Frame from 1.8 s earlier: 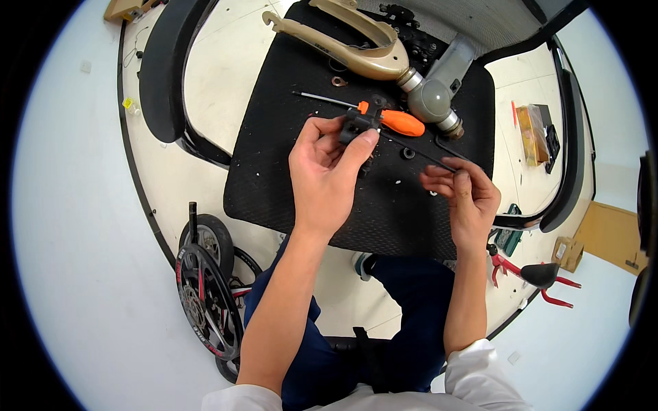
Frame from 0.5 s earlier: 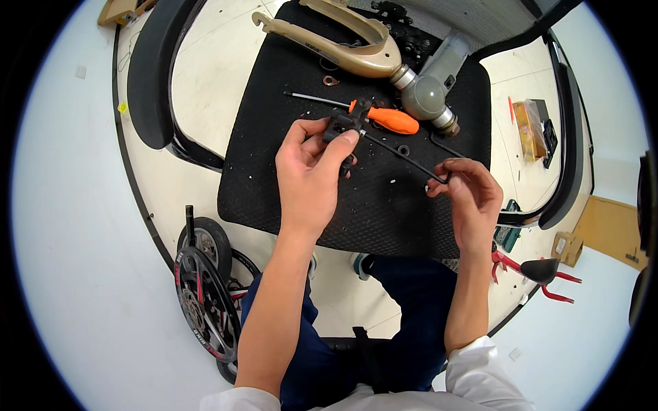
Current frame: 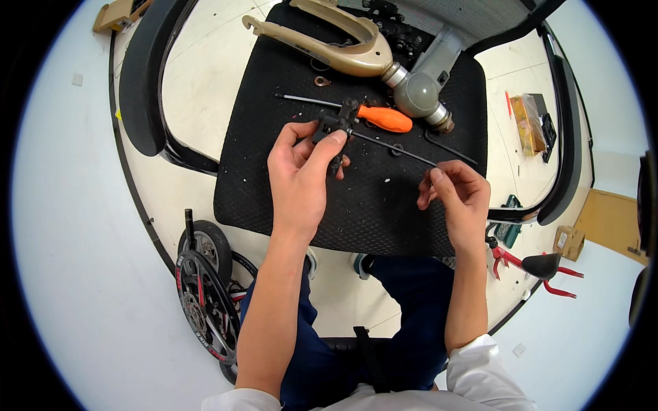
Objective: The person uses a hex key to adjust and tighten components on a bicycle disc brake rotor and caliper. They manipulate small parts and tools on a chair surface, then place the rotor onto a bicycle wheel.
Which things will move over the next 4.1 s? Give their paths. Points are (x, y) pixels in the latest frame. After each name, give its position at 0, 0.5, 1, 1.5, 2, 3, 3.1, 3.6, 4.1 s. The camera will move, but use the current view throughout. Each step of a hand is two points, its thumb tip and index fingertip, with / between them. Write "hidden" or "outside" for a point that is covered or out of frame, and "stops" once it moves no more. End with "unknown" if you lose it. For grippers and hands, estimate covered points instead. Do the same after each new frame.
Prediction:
black disc brake caliper: (336, 130) (351, 133) (376, 152) (376, 154) (376, 153) (357, 139) (351, 138) (337, 164) (341, 166)
long black hex key: (396, 150) (397, 161) (397, 161) (397, 161) (397, 161) (397, 161) (395, 165) (397, 156) (420, 145)
left hand: (336, 132)/(329, 128) (353, 141)/(342, 133) (379, 156)/(366, 149) (379, 157)/(366, 152) (379, 157)/(365, 152) (362, 146)/(346, 136) (357, 145)/(341, 136) (334, 166)/(329, 153) (338, 179)/(330, 159)
right hand: (433, 171)/(428, 178) (413, 175)/(426, 161) (392, 166)/(398, 155) (390, 171)/(397, 159) (389, 165)/(392, 160) (410, 156)/(406, 160) (412, 165)/(408, 158) (404, 161)/(406, 151) (404, 161)/(408, 154)

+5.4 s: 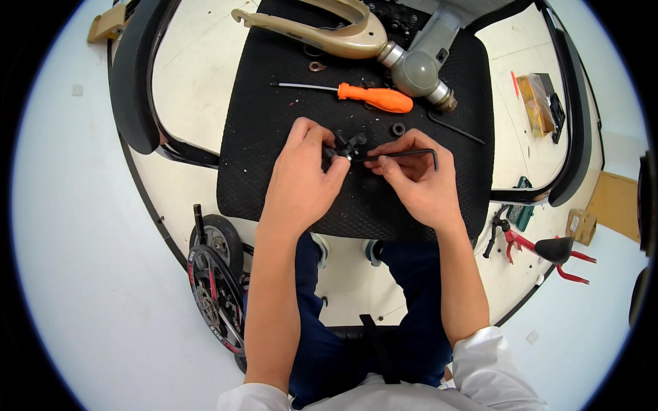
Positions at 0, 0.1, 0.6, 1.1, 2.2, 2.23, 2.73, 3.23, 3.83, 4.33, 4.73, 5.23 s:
black disc brake caliper: (345, 148) (343, 148) (351, 137) (353, 124) (334, 119) (334, 118) (334, 126) (334, 113) (337, 113) (341, 126) (340, 118) (334, 117)
long black hex key: (402, 154) (399, 154) (401, 153) (405, 138) (386, 135) (387, 134) (381, 144) (386, 121) (395, 122) (392, 127) (389, 116) (387, 112)
left hand: (339, 160)/(328, 145) (335, 158)/(325, 146) (343, 144)/(338, 143) (351, 135)/(343, 131) (332, 132)/(319, 123) (332, 131)/(319, 123) (329, 138)/(319, 130) (333, 129)/(319, 119) (337, 131)/(321, 119) (340, 137)/(326, 130) (342, 131)/(325, 124) (338, 132)/(321, 125)
right hand: (383, 160)/(383, 156) (380, 160)/(380, 155) (375, 155)/(377, 140) (381, 140)/(381, 127) (407, 147)/(403, 127) (408, 146)/(403, 128) (405, 161)/(395, 146) (424, 124)/(406, 121) (425, 118)/(414, 105) (417, 126)/(407, 105) (414, 117)/(417, 96) (434, 112)/(415, 90)

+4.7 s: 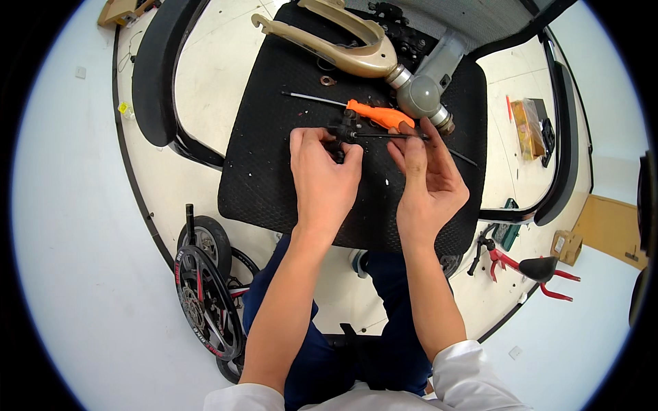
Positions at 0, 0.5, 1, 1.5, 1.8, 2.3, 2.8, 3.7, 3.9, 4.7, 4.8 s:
black disc brake caliper: (344, 133) (340, 131) (371, 146) (357, 137) (360, 151) (354, 164) (355, 166) (375, 169) (381, 172) (371, 167) (369, 166)
long black hex key: (394, 136) (391, 132) (420, 173) (403, 140) (389, 147) hidden hidden (394, 195) (385, 218) (398, 193) (412, 178)
left hand: (346, 145)/(330, 137) (342, 146)/(326, 137) (363, 156)/(351, 148) (354, 151)/(339, 146) (353, 152)/(342, 140) (349, 164)/(350, 151) (349, 166)/(353, 153) (375, 182)/(365, 147) (383, 192)/(380, 148) (384, 188)/(377, 144) (383, 186)/(376, 143)
right hand: (417, 138)/(420, 118) (435, 135)/(418, 112) (431, 131)/(416, 122) (416, 144)/(404, 120) (398, 143)/(392, 143) (373, 158)/(374, 160) (377, 165)/(372, 158) (407, 228)/(386, 190) (405, 243)/(386, 213) (406, 248)/(394, 234) (434, 222)/(418, 212)

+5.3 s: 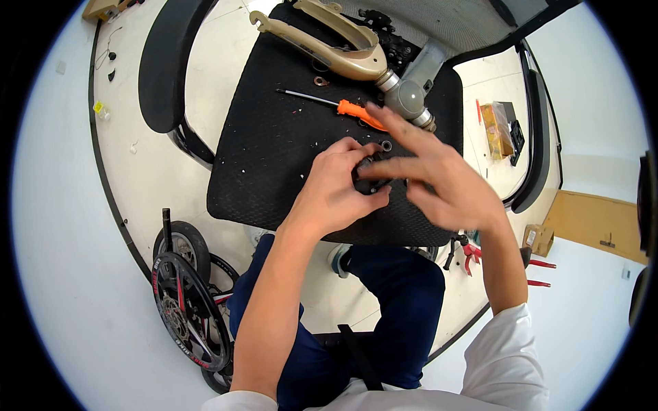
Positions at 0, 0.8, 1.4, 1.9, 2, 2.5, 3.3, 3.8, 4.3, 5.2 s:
black disc brake caliper: (370, 173) (372, 166) (348, 145) (343, 142) (344, 139) (368, 142) (350, 146) (335, 145) (342, 160) (339, 161)
long black hex key: (379, 188) (342, 212) (371, 177) (396, 146) stops
black hex key: (433, 149) (433, 149) (433, 149) (433, 149) (430, 150) (447, 160) (390, 146) (373, 153) (371, 158) (386, 157)
left hand: (379, 189)/(375, 147) (376, 184)/(371, 144) (360, 162)/(343, 124) (349, 131)/(337, 137) (347, 127)/(340, 129) (363, 143)/(363, 117) (334, 118)/(368, 129) (323, 119)/(359, 129) (344, 126)/(362, 142) (333, 134)/(352, 137)
right hand: (422, 184)/(376, 168) (416, 185)/(403, 165) (412, 141)/(412, 142) (416, 146)/(420, 139) (415, 147)/(419, 141) (447, 141)/(443, 140) (381, 148)/(377, 144) (360, 159)/(365, 146) (361, 165)/(369, 154) (370, 164)/(385, 165)

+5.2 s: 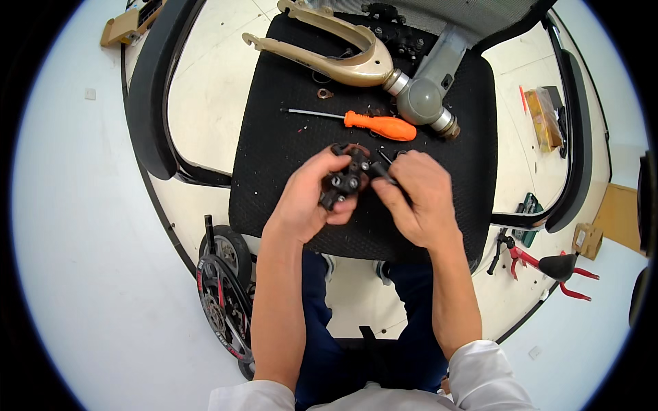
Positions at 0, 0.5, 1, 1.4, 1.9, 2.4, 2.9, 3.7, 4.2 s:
black disc brake caliper: (345, 179) (354, 186) (358, 197) (353, 188) (355, 186) (332, 163) (323, 163) (327, 155) (318, 166)
black hex key: (387, 177) (377, 174) (374, 183) (369, 170) (373, 201) (376, 232) (372, 229) (366, 225) (390, 202)
left hand: (336, 152)/(361, 151) (354, 157)/(365, 173) (366, 165)/(364, 190) (356, 159)/(358, 183) (358, 154)/(368, 188) (349, 135)/(348, 169) (333, 138)/(340, 170) (344, 133)/(344, 159) (281, 120)/(348, 149)
right hand: (373, 183)/(392, 182) (372, 175)/(375, 185) (376, 191)/(394, 187) (365, 182)/(384, 178) (375, 176)/(387, 201) (360, 165)/(364, 197) (351, 166)/(345, 200) (353, 163)/(352, 192) (390, 143)/(405, 181)

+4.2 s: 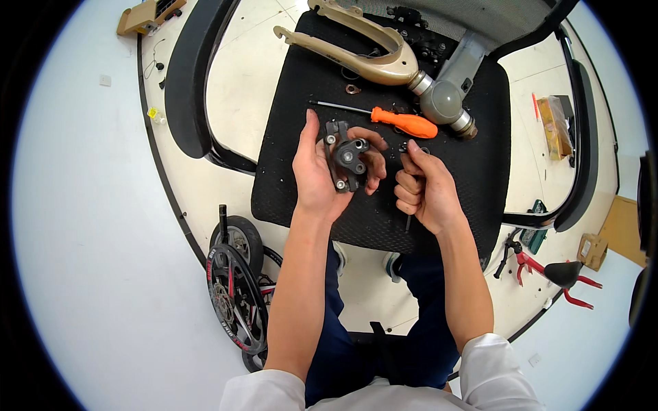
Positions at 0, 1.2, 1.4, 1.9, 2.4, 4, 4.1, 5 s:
black disc brake caliper: (345, 156) (383, 160) (386, 164) (388, 190) (393, 196) (399, 221) (399, 220) (394, 173)
black hex key: (410, 195) hidden hidden hidden hidden (439, 179) (438, 177) (403, 205)
left hand: (313, 111)/(375, 142) (372, 127)/(396, 147) (377, 127)/(400, 159) (388, 141)/(403, 184) (391, 149)/(404, 191) (407, 181)/(407, 217) (407, 180)/(408, 215) (378, 129)/(399, 158)
right hand: (412, 139)/(425, 175) (395, 147)/(387, 178) (398, 150)/(392, 165) (399, 169)/(405, 177) (405, 174)/(411, 179) (407, 196)/(419, 194) (407, 196)/(419, 192) (401, 231)/(402, 211)

